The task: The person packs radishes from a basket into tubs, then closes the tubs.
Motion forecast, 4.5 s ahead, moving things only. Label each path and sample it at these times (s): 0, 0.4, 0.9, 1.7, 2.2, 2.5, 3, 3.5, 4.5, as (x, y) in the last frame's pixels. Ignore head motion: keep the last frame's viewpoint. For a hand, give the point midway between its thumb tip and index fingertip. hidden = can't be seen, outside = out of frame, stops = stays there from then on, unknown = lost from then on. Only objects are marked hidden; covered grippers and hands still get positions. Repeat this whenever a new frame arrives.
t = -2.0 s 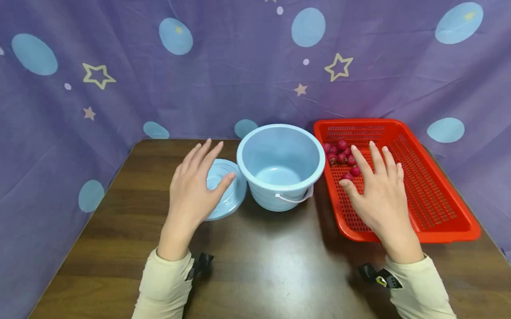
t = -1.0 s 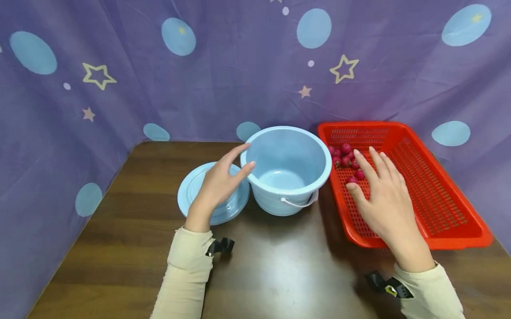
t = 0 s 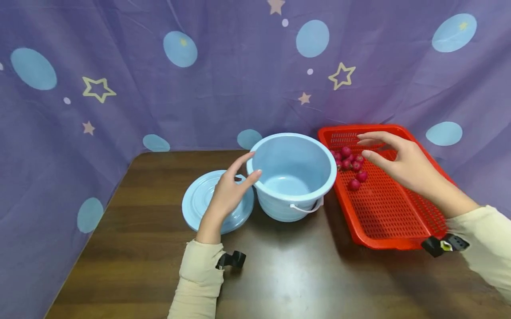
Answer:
red radish: (363, 175) (363, 175) (363, 175) (361, 174) (361, 164) (363, 157) (351, 150) (319, 161) hidden
right hand: (353, 147) (355, 158) (355, 171) (354, 175) (357, 164) (358, 158) (348, 151) (318, 165) (301, 182)

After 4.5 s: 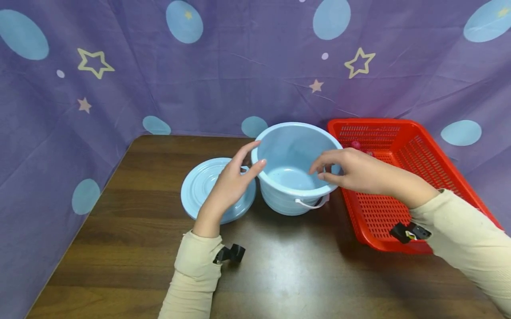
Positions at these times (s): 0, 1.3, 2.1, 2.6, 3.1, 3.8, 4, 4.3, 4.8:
red radish: (362, 181) (362, 181) (362, 181) (361, 180) (361, 181) (360, 160) (362, 150) (364, 139) (351, 142)
right hand: (309, 177) (358, 154) (354, 173) (352, 181) (351, 182) (352, 161) (353, 151) (356, 140) (343, 141)

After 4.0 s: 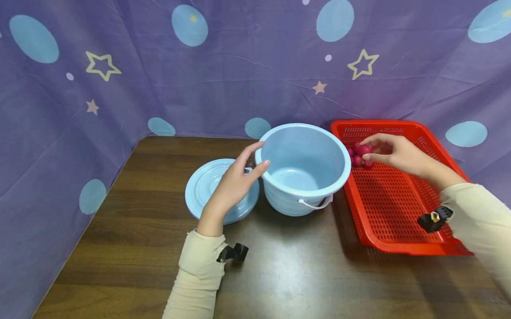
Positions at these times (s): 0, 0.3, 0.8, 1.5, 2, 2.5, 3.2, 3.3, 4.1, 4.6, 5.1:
red radish: (365, 151) (367, 140) (354, 143) (324, 161) (319, 173) (313, 186) hidden hidden hidden hidden hidden
right hand: (357, 152) (359, 140) (346, 142) (316, 162) (310, 176) (311, 178) (331, 159) (336, 158) (372, 136) (374, 137) (372, 145)

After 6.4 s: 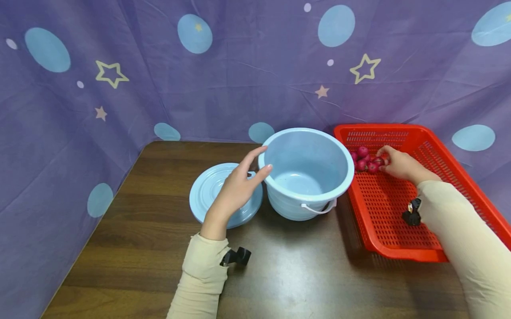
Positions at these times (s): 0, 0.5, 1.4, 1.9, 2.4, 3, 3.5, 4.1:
red radish with a stem: (378, 161) (380, 161) (385, 152) (389, 145) (388, 144) (389, 142) (382, 135) (371, 135)
right hand: (373, 162) (375, 161) (381, 152) (383, 145) (381, 144) (381, 140) (376, 132) (364, 134)

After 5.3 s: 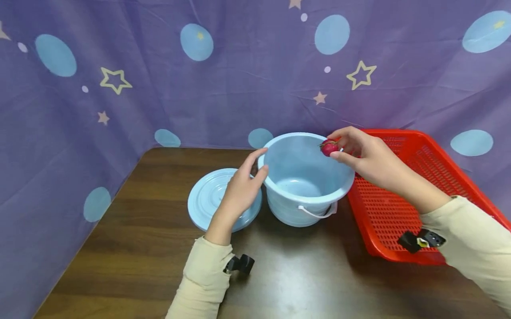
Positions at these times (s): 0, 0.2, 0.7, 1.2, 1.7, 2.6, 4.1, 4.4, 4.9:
red radish with a stem: (330, 148) (324, 154) (316, 172) (317, 178) (293, 180) stops
right hand: (323, 149) (319, 155) (309, 175) (311, 181) (315, 172) (339, 151) (370, 152) (367, 164) (363, 172)

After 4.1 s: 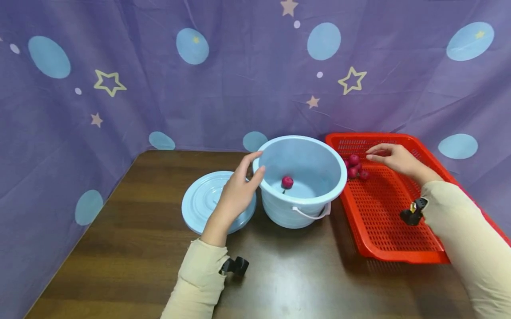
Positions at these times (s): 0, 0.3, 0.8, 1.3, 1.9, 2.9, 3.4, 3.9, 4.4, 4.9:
red radish: (364, 175) (364, 175) (363, 174) (363, 174) (363, 173) (370, 155) (368, 161) (363, 158) (360, 148) (347, 150)
right hand: (361, 155) (359, 167) (355, 175) (354, 175) (357, 174) (362, 157) (361, 160) (356, 156) (355, 149) (341, 150)

